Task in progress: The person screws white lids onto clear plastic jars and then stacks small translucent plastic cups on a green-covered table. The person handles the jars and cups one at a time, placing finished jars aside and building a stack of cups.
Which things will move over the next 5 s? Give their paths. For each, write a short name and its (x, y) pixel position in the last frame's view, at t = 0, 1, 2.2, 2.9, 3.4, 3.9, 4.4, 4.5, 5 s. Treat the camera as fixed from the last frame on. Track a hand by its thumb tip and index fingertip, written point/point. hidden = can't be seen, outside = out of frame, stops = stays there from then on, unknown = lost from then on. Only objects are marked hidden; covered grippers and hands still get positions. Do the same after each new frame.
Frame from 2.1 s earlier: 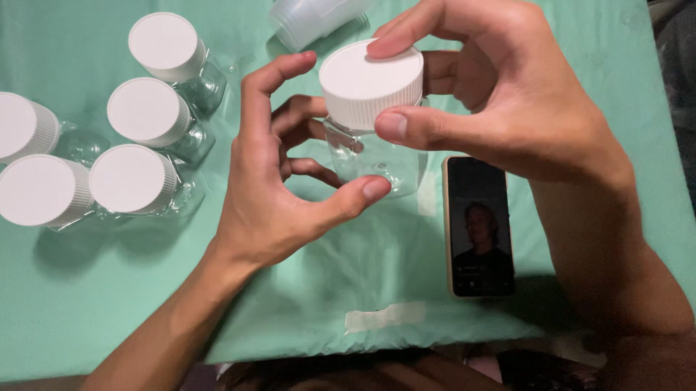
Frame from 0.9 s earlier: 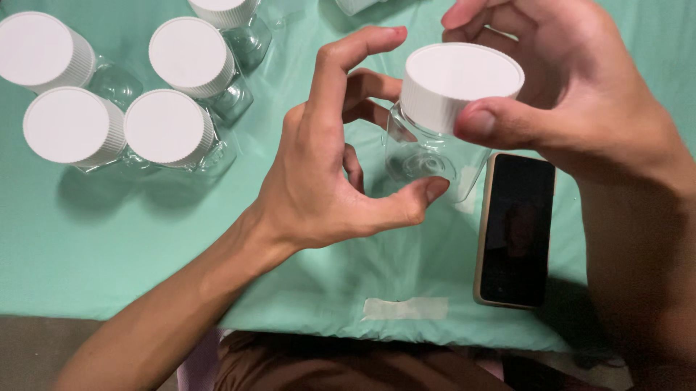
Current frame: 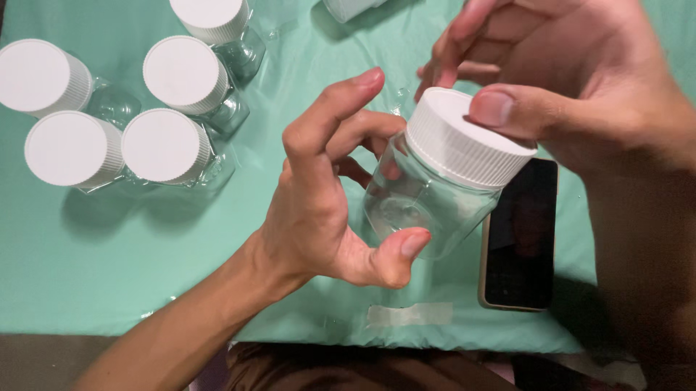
clear plastic jar: (428, 202) (420, 180) (436, 197) (433, 196) (434, 199) (437, 188) (422, 171) (420, 169) (425, 164)
white ribbed jar lid: (470, 137) (441, 100) (459, 118) (455, 119) (446, 122) (442, 114) (452, 113) (453, 108) (433, 90)
left hand: (424, 234)/(342, 98) (401, 206)/(312, 76) (409, 224)/(324, 91) (406, 225)/(320, 93) (412, 224)/(325, 89) (403, 213)/(353, 71) (415, 208)/(355, 54) (415, 205)/(352, 53) (423, 206)/(341, 27)
right hand: (490, 107)/(472, 52) (519, 93)/outside (548, 140)/(468, 15) (543, 109)/(448, 17) (471, 121)/(406, 47) (463, 106)/(439, 27) (439, 147)/(421, 53) (452, 146)/(417, 59) (469, 136)/(456, 24)

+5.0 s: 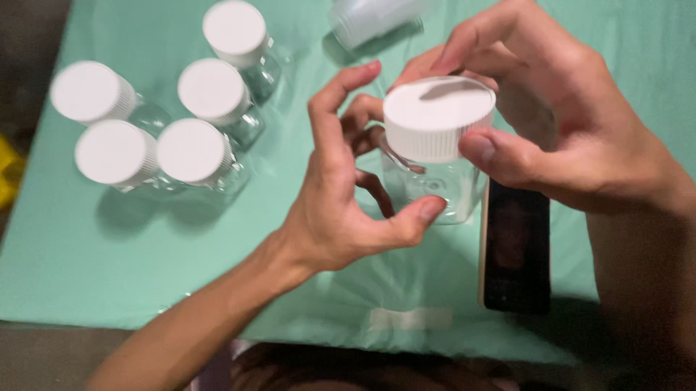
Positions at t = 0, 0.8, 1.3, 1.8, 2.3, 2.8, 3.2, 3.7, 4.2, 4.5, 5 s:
clear plastic jar: (433, 182) outside (119, 63) (160, 75) stops
white ribbed jar lid: (438, 116) outside (82, 26) (130, 39) stops
translucent cup with hinged lid: hidden hidden hidden hidden outside (420, 73) (394, 166) (418, 168) (427, 175) (417, 156) (414, 186)
left hand: (431, 209)/(364, 66) outside (57, 65)/outside (71, 35)/outside (207, 57)/outside (376, 108)/(345, 7) (374, 170)/(388, 102) (385, 151)/(418, 125) (410, 217)/(399, 100) (411, 194)/(398, 119) (407, 215)/(405, 154)
right hand: (467, 149)/(455, 65) (587, 68)/(482, 57) outside outside outside (432, 67)/(439, 59) (416, 170)/(416, 148) (448, 168)/(452, 28) (449, 179)/(430, 103) (442, 193)/(426, 124) (433, 220)/(422, 162)

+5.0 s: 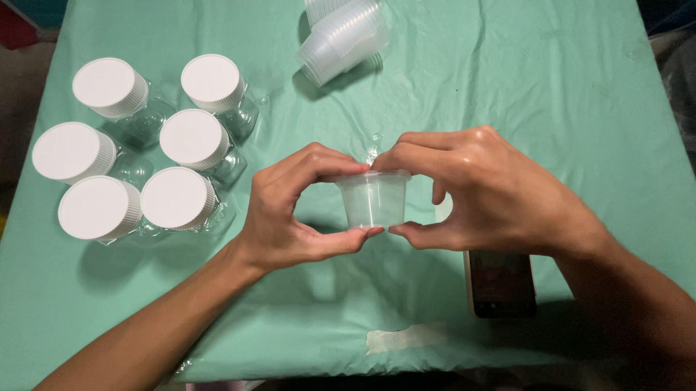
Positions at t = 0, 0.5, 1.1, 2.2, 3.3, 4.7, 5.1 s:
translucent cup with hinged lid: (373, 199) (370, 197) (370, 191) (341, 203) (337, 200) (332, 199) (332, 199)
translucent cup with hinged lid: hidden hidden hidden hidden (390, 23) (403, 213) (394, 197)
left hand: (372, 226)/(360, 170) (369, 225)/(357, 167) (371, 222)/(357, 164) (360, 239)/(340, 204) (368, 219)/(343, 195) (384, 221)/(373, 181) (374, 216)/(334, 173)
right hand: (395, 229)/(377, 175) (399, 223)/(367, 163) (398, 223)/(376, 166) (397, 75)/(404, 25) (414, 10)/(409, 17) (414, 143)/(391, 89) (421, 111)/(403, 94)

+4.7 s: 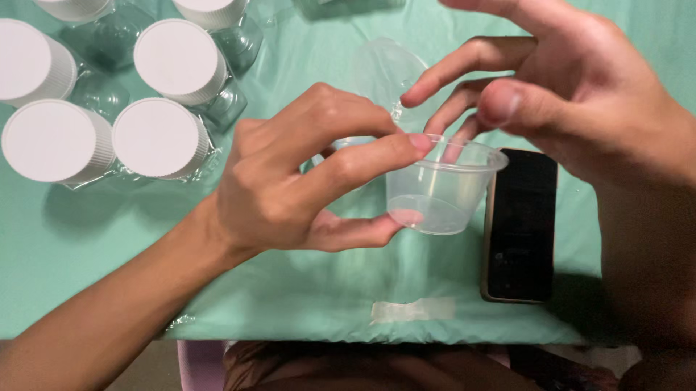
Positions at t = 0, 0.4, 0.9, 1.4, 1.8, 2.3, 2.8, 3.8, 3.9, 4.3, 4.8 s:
translucent cup with hinged lid: (440, 187) (429, 164) (429, 164) (410, 124) (395, 96) (388, 122) (400, 154) (396, 173) (381, 170) (344, 151) (339, 130)
left hand: (409, 192)/(411, 141) (400, 187)/(364, 124) (400, 192)/(349, 93) (380, 165)/(268, 4) (368, 140)/(337, 50) (387, 162)/(355, 77) (391, 179)/(380, 104) (403, 201)/(369, 121) (394, 185)/(353, 118) (348, 186)/(349, 145) (349, 173)/(332, 111)
right hand: (472, 93)/(445, 13) (487, 49)/(455, 25) (464, 88)/outside (467, 167)/outside (422, 152)/(437, 42) (411, 150)/(417, 49) (427, 161)/(440, 88) (411, 182)/(402, 121) (414, 187)/(416, 88) outside outside

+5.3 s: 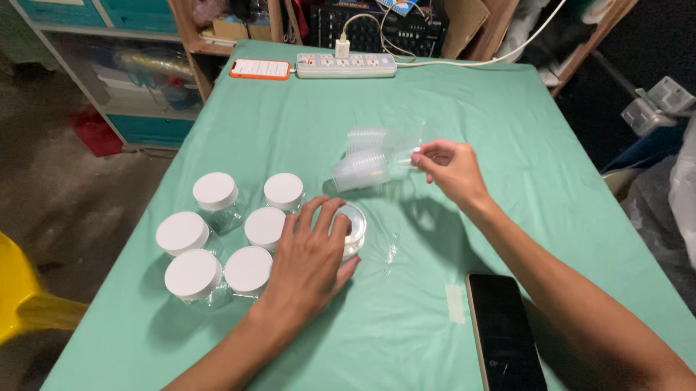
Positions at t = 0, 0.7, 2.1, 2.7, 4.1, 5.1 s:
translucent cup with hinged lid: (405, 159) (396, 241) (386, 241) (395, 237) (359, 191) (351, 202)
left hand: (353, 261)/(342, 227) (391, 282)/(363, 207) (381, 263)/(368, 218) (401, 282)/(366, 204) (355, 226)/(355, 195) (354, 247)/(361, 228)
right hand: (412, 156)/(412, 154) (406, 280)/(391, 249) (399, 266)/(382, 222) (403, 261)/(390, 216) (417, 168)/(417, 141) (416, 157)/(413, 155)

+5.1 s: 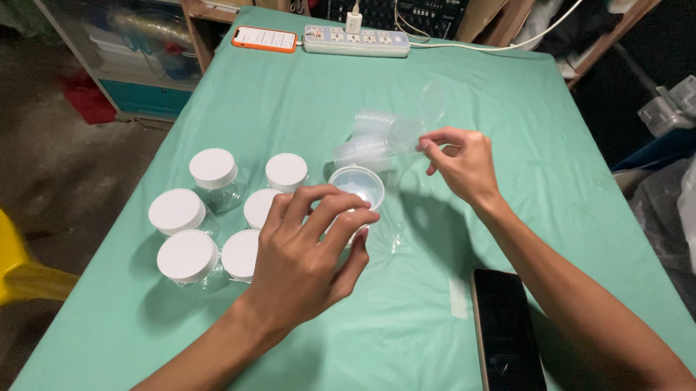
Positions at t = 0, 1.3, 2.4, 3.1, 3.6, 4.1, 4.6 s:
translucent cup with hinged lid: (406, 136) (399, 266) (405, 252) (405, 261) (383, 281) hidden hidden
left hand: (358, 237)/(368, 217) (394, 286)/(379, 209) (408, 287)/(380, 224) (410, 294)/(396, 231) (399, 304)/(387, 268) (317, 305)/(340, 285) (311, 282)/(321, 267)
right hand: (424, 143)/(421, 141) (435, 301)/(432, 176) (424, 291)/(426, 222) (428, 286)/(421, 235) (427, 258)/(419, 199) (392, 159)/(386, 148) (399, 149)/(405, 145)

